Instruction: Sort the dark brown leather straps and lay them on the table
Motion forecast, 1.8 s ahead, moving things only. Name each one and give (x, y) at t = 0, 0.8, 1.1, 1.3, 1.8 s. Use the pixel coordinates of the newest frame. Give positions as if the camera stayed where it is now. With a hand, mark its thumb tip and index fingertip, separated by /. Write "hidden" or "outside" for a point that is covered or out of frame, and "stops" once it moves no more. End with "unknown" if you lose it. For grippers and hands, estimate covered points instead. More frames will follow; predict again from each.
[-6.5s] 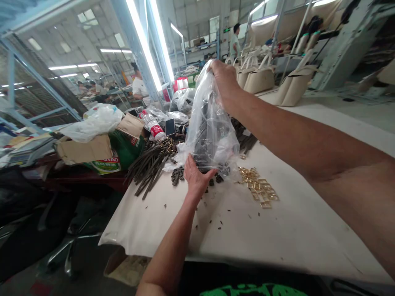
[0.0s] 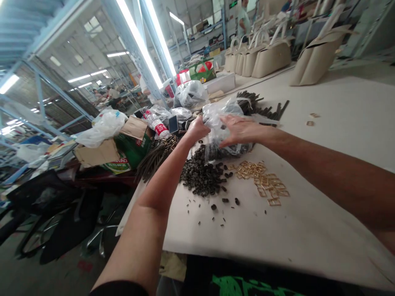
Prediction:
clear plastic bag of dark loops: (225, 132) (220, 138) (221, 138) (221, 138) (223, 131)
left hand: (207, 132)/(207, 124) (195, 140)/(195, 144) (201, 142)/(206, 145) (206, 145)/(211, 146) (203, 160)/(202, 150)
right hand: (220, 145)/(216, 123) (211, 136)/(214, 133) (208, 140)/(211, 138) (209, 142)/(210, 141) (221, 125)/(220, 128)

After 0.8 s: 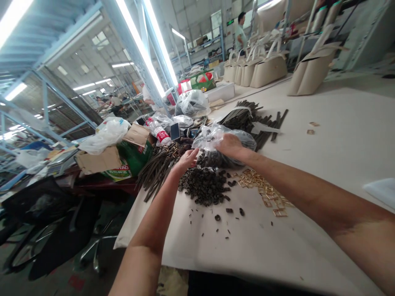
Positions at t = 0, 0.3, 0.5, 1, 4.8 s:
clear plastic bag of dark loops: (223, 146) (224, 146) (223, 146) (226, 140) (382, 127)
left hand: (198, 148)/(197, 152) (204, 149)/(208, 153) (209, 153)/(213, 154) (206, 167)/(205, 158) (192, 234)/(196, 224)
right hand: (214, 144)/(216, 141) (211, 148)/(213, 146) (212, 150)/(213, 149) (223, 134)/(222, 136) (247, 162)/(241, 159)

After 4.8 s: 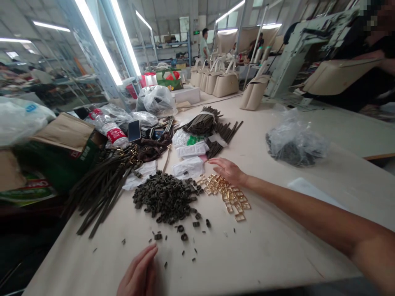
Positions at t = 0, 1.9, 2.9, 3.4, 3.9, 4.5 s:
left hand: (152, 265)/(158, 250) (158, 258)/(157, 247) (235, 275)/(229, 255) (204, 245)/(219, 243) (106, 211)/(108, 205) (164, 200)/(164, 196)
right hand: (213, 168)/(208, 165) (374, 211)/(372, 200) outside/(232, 273) outside/(225, 257) (273, 220)/(267, 209) (279, 226)/(266, 221)

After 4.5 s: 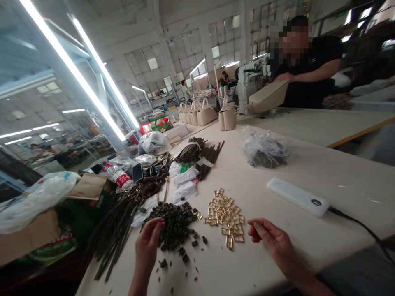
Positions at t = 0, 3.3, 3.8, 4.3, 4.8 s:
bundle of dark brown leather straps: (207, 160) (222, 171) (223, 170) (209, 164) (216, 169)
white paper wrapping strip: (205, 163) (205, 163) (223, 184) (211, 179) (216, 181)
left hand: (161, 225)/(162, 221) (228, 161)/(215, 161) (228, 169)/(223, 164) (215, 154)/(212, 155) (222, 164)/(218, 165)
right hand: (254, 224)/(248, 224) (254, 227)/(247, 235) unknown

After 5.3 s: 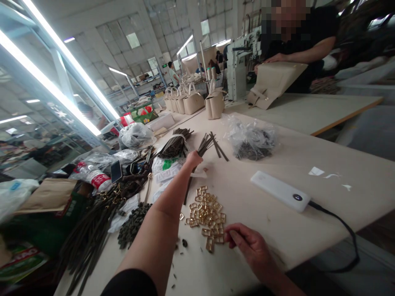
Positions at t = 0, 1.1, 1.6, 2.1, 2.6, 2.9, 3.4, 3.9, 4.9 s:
bundle of dark brown leather straps: hidden (104, 201) (137, 244) (148, 249) (151, 250) (157, 246) (152, 251) (71, 275) (204, 277)
pair of dark brown leather straps: (218, 146) (218, 146) (217, 145) (220, 147) (219, 155) (186, 205) (188, 234) hidden hidden
white paper wrapping strip: hidden (331, 148) (342, 150) stops
right hand: (231, 230)/(225, 234) (366, 148)/(387, 134) (215, 154)/(217, 152) (215, 150)/(222, 153) (210, 158)/(213, 162) (175, 218)/(174, 220) (176, 247)/(176, 249) (168, 240)/(170, 236) (180, 227)/(170, 255)

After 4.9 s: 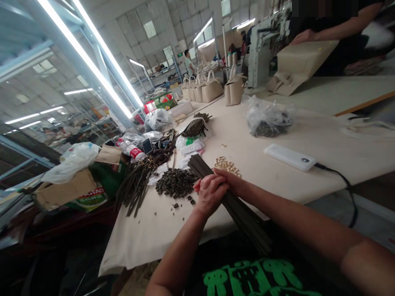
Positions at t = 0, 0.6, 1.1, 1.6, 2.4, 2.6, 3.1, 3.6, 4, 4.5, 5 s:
bundle of dark brown leather straps: (227, 197) (245, 181) (245, 216) (251, 219) (253, 216) (250, 218) (249, 220) (249, 221) (244, 227) (246, 228) (292, 175)
left hand: (224, 189)/(231, 187) (256, 218)/(269, 217) (227, 216)/(224, 219) (228, 222)/(225, 223) (233, 218)/(232, 218) (236, 221)/(233, 221) (232, 221)/(232, 232) (237, 219)/(240, 231) (231, 217)/(229, 227) (234, 222)/(233, 222) (280, 256)/(293, 259)
right hand: (210, 169)/(204, 185) (237, 181)/(237, 186) (240, 229)/(246, 237) (246, 231)/(251, 239) (252, 233)/(243, 230) (247, 233)/(242, 231) (249, 234)/(242, 232) (250, 234)/(245, 234) (246, 245)/(254, 255) (250, 242)/(255, 255) (267, 180)/(268, 185)

